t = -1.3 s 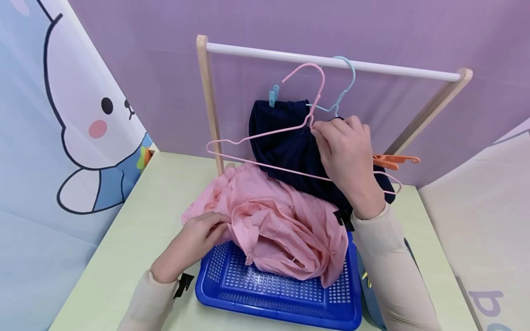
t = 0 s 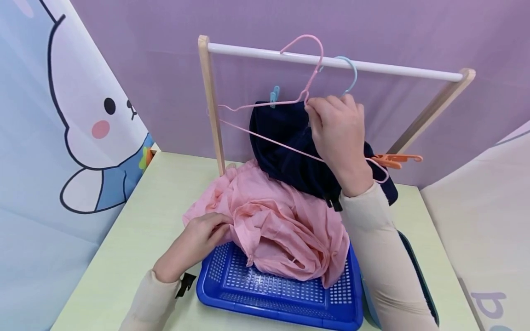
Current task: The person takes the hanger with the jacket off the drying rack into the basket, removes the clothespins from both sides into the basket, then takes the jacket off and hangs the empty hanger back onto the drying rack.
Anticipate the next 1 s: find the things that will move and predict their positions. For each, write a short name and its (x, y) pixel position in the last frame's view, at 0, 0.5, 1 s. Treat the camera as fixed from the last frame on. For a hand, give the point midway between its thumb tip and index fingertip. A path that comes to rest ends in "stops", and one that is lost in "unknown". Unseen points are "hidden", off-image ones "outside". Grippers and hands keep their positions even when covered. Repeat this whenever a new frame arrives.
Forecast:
pink wire hanger: (301, 123) (274, 125) (247, 121)
right hand: (305, 103) (278, 105) (254, 110)

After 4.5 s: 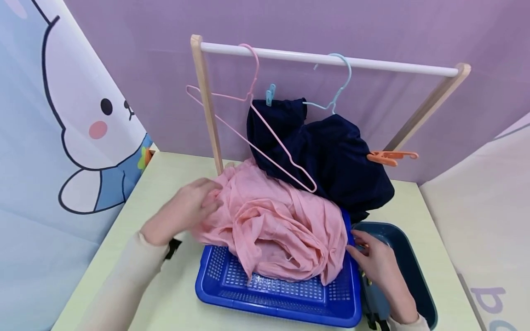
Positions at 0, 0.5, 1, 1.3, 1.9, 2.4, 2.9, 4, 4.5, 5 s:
pink shirt: (272, 222) (269, 223) (270, 224) (275, 228) (281, 228) (281, 228) (280, 231) (279, 229) (281, 228) (286, 235)
left hand: (221, 197) (224, 194) (225, 195) (244, 212) (258, 263) (252, 262) (258, 217) (237, 189) (253, 195) (273, 247)

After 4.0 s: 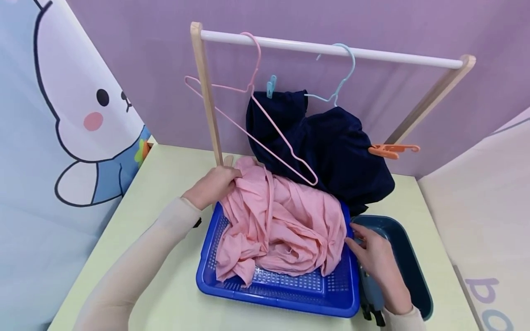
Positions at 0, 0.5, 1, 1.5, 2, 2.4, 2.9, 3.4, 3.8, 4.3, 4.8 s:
pink shirt: (279, 222) (281, 221) (286, 227) stops
left hand: (237, 182) (253, 188) (274, 240) (266, 252) (272, 244) (274, 185) (270, 187) (276, 196) (271, 246) (259, 269) (261, 273)

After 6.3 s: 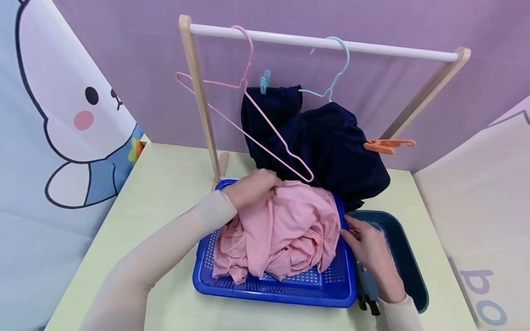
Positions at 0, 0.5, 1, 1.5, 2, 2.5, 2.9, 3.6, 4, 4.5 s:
pink shirt: (278, 230) (285, 235) (287, 237) (281, 236) (280, 237) (281, 236) (283, 240) (281, 239) (278, 245) (279, 245)
left hand: (275, 191) (267, 238) (266, 252) (283, 220) (291, 192) (292, 197) (286, 232) (269, 273) (274, 225) (256, 260)

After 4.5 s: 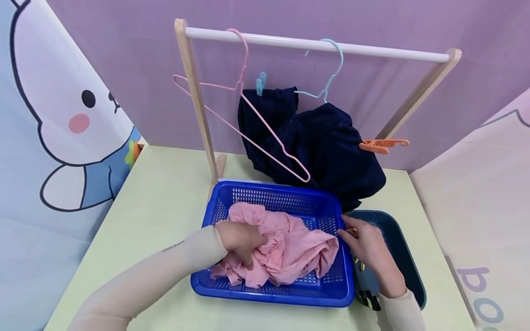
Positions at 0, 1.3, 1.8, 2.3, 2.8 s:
left hand: (254, 261) (219, 222) (206, 219) (206, 224) (206, 225)
right hand: (339, 224) (337, 219) (363, 195) (373, 162) (375, 159)

